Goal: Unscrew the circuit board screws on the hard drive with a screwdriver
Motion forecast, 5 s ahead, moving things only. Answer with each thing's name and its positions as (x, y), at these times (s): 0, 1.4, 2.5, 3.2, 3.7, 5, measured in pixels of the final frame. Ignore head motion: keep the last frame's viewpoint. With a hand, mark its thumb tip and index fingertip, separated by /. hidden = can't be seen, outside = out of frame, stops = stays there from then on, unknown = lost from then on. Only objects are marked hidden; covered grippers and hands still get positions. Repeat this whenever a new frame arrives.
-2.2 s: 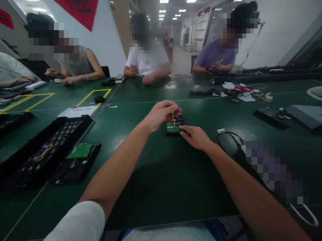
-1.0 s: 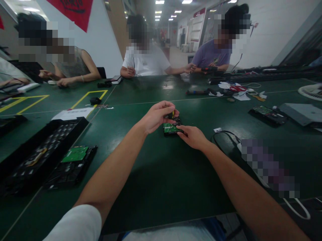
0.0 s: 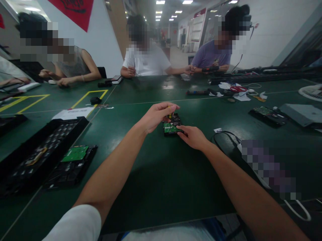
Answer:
left hand: (177, 107)/(179, 109) (177, 112)/(174, 108) (173, 112)/(173, 105) (173, 110)/(174, 108) (172, 109)/(174, 101) (170, 108)/(177, 105)

